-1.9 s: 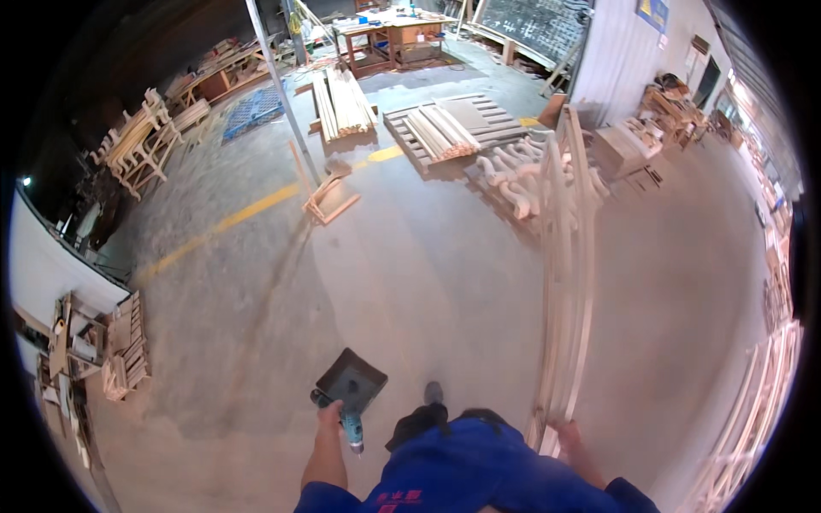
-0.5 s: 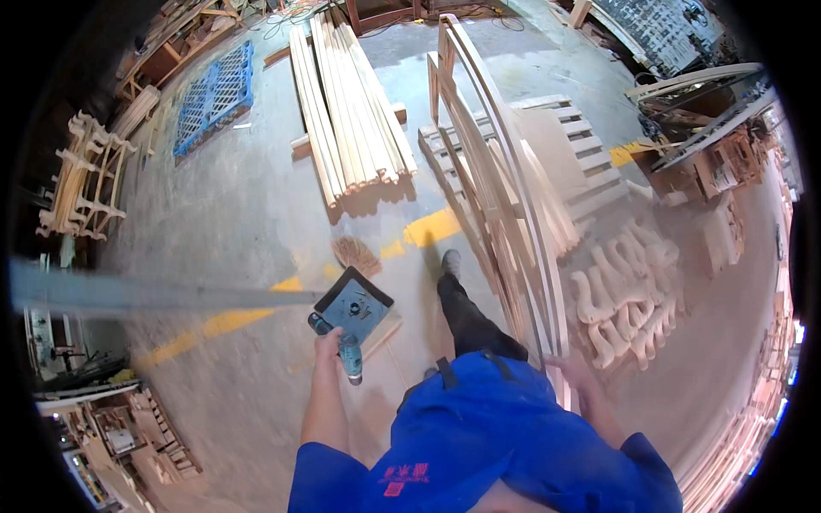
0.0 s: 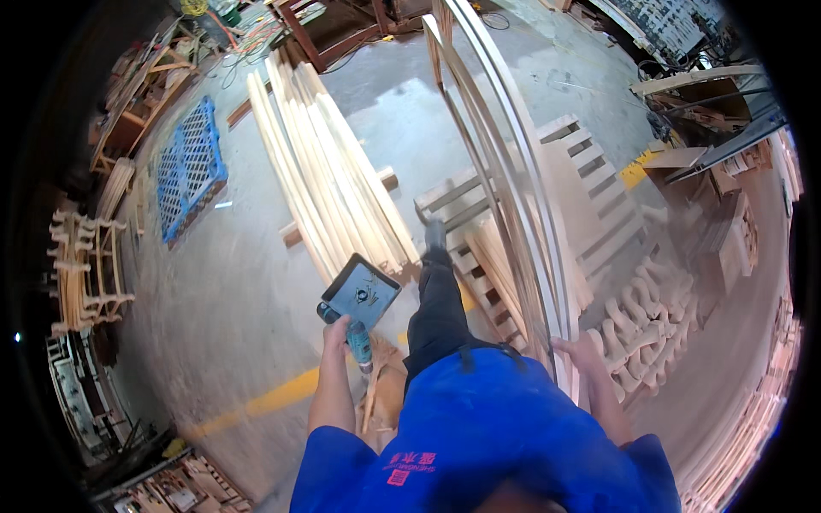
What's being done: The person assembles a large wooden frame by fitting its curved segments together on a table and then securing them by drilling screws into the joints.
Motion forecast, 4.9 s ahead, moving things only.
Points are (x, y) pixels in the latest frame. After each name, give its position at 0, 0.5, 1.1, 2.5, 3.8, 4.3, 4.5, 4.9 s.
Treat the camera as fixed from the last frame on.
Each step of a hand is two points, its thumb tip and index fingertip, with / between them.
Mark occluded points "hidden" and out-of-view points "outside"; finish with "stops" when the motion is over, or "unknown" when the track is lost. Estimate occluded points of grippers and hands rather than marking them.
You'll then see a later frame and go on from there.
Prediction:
teal cordless drill: (357, 341) (343, 168) (370, 36) outside outside stops
dark square screw tray: (362, 294) (359, 125) (380, 16) outside stops
long wooden frame with crossbars: (529, 192) (527, 40) (522, 5) outside outside outside outside outside
long open curved wooden frame: (500, 205) (499, 49) (506, 8) outside outside outside outside outside
left hand: (348, 316)/(352, 316) (345, 158)/(346, 161) (366, 33)/(369, 37) outside outside outside outside outside
right hand: (557, 345)/(559, 337) (550, 164)/(556, 172) (531, 58)/(536, 72) outside outside outside outside outside

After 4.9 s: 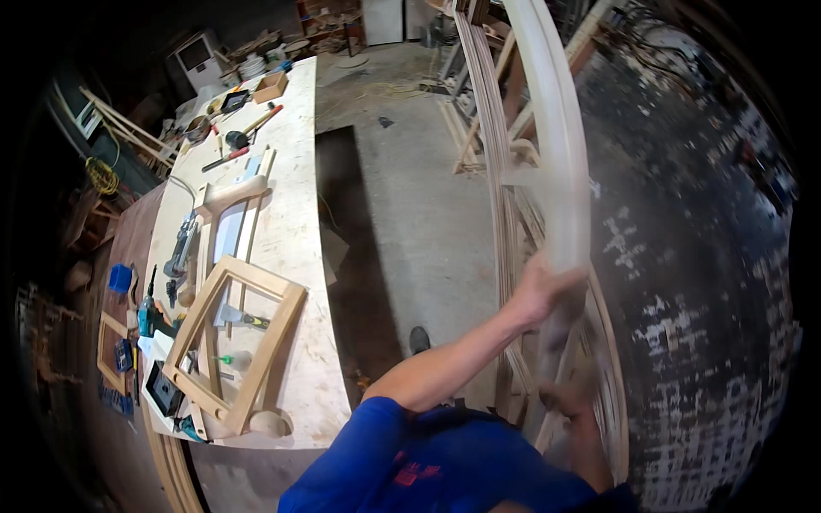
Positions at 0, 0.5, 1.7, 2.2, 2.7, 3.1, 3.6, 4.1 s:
long wooden frame with crossbars: (545, 180) (451, 58) (286, 88) (259, 218) (329, 199) (334, 192) (346, 250) (326, 264)
long open curved wooden frame: (523, 192) (388, 68) (353, 226) (428, 306) (438, 324) (459, 367) (464, 375) (444, 409)
left hand: (585, 269)/(580, 252) (453, 75)/(439, 74) (339, 287)/(319, 275) (423, 418)/(409, 404) (457, 435)/(444, 451) (472, 450)/(474, 442) (479, 469)/(479, 459) (435, 476)/(432, 472)
right hand: (542, 381)/(547, 374) (494, 193)/(497, 201) (306, 22)/(284, 26) (301, 85)/(288, 101) (360, 180)/(357, 186) (386, 198)/(383, 201) (403, 212)/(392, 217) (382, 212)/(375, 215)

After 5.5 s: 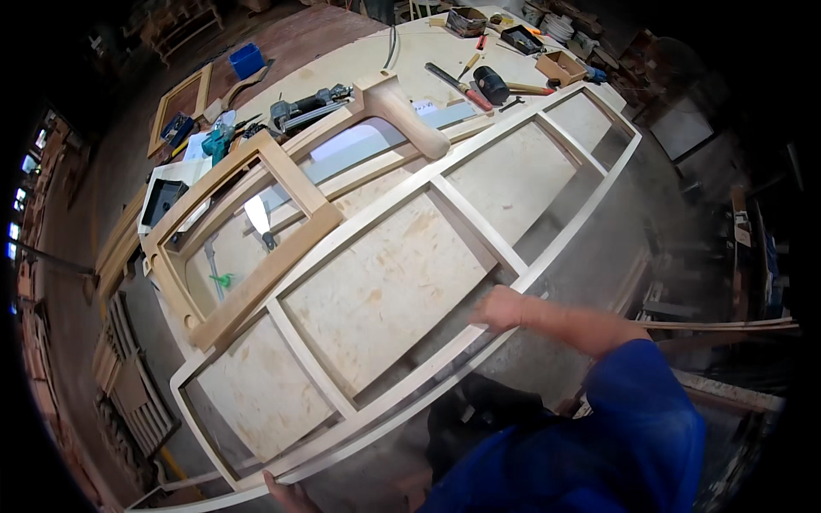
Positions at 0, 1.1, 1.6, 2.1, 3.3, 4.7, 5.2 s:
long wooden frame with crossbars: (430, 263) (415, 282) (376, 308) (382, 302) stops
long open curved wooden frame: (372, 430) (369, 431) (344, 450) (335, 471) (339, 487) (305, 310) (239, 264)
left hand: (265, 471)/(273, 458) (273, 459)/(277, 451) (290, 459)/(286, 458) (307, 466)/(309, 466) outside/(279, 507) (253, 239)/(246, 237) unknown
right hand: (490, 326)/(483, 321) (489, 317)/(481, 303) (501, 314)/(486, 302) (484, 367)/(466, 349) (544, 374)/(539, 346) (500, 133)/(513, 119) (686, 248)/(673, 231)

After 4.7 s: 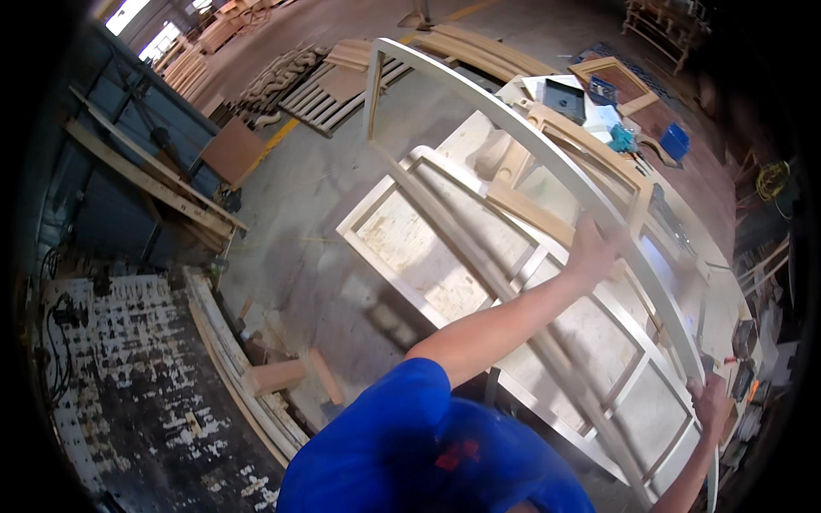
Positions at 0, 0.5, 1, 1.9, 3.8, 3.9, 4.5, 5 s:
long open curved wooden frame: (558, 269) (709, 270) (660, 454) (560, 469) (549, 338) (551, 338) (541, 333) (545, 321)
left hand: (626, 231)/(621, 222) (780, 192)/(741, 132) (430, 483)/(469, 462) (349, 373)/(350, 355) (432, 180)/(444, 163) (432, 181)/(445, 163) (448, 176)/(457, 161) (454, 177)/(460, 158)
right hand: (694, 383)/(702, 388) outside/(666, 505) unknown

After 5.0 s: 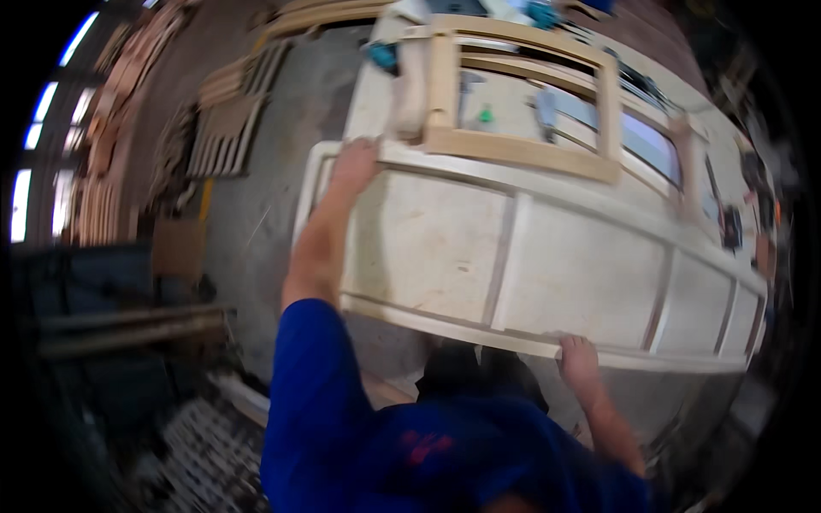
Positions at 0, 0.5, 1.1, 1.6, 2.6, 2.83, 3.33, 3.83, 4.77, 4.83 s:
teal cordless drill: (384, 55) (384, 55) (384, 55) (384, 55) (384, 55) (384, 66) (371, 57) (326, 93) (524, 296) (524, 297)
long open curved wooden frame: (558, 260) (546, 268) (558, 256) (558, 261) (560, 279) stops
left hand: (383, 170)/(377, 146) (348, 287)/(324, 302) (364, 281)/(341, 294) (348, 291)/(324, 296) (359, 101)/(343, 104) (385, 59)/(372, 73) (378, 45)/(362, 46) (312, 88)/(312, 83) (448, 36)/(445, 40) (444, 35)/(440, 38)
right hand: (564, 356)/(566, 342) (573, 349)/(568, 332) (586, 348)/(582, 327) (567, 357)/(570, 336) (505, 303)/(527, 308) (502, 309)/(525, 311) (502, 311)/(529, 311) (460, 249)/(490, 219) (497, 319)/(537, 303) (497, 322)/(539, 305)

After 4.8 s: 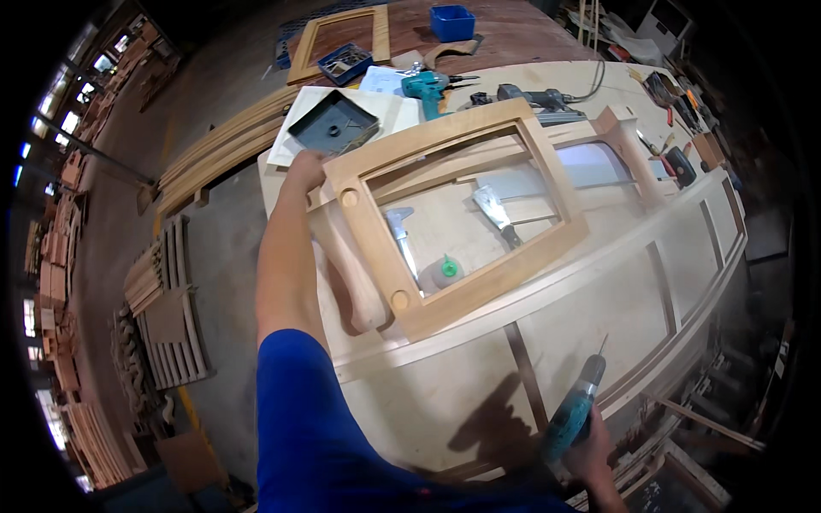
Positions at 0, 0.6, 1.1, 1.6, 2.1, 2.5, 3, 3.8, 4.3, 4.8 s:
teal cordless drill: (572, 410) (575, 400) (694, 392) (689, 406) (672, 417) (674, 419) (675, 424) (636, 435) (536, 457) (467, 410)
dark square screw tray: (332, 126) (283, 146) (594, 334) stops
screw: hidden hidden hidden hidden hidden hidden (589, 337) (575, 428) (438, 475) (374, 411)
left hand: (336, 161)/(332, 164) (275, 212)/(272, 212) (546, 383)/(548, 380) (587, 349)/(584, 345) (580, 341)/(578, 339) (575, 338)/(573, 334) (589, 345)/(589, 345) (560, 415)/(565, 406) (431, 457)/(441, 451) (381, 492)/(358, 493)
right hand: (557, 438)/(584, 401) (560, 421)/(584, 382) (666, 416)/(669, 381) (665, 423)/(674, 396) (666, 427)/(655, 412) (650, 441)/(659, 415) (662, 440)/(659, 420) (618, 458)/(619, 428) (536, 470)/(534, 456) (484, 408)/(458, 394)

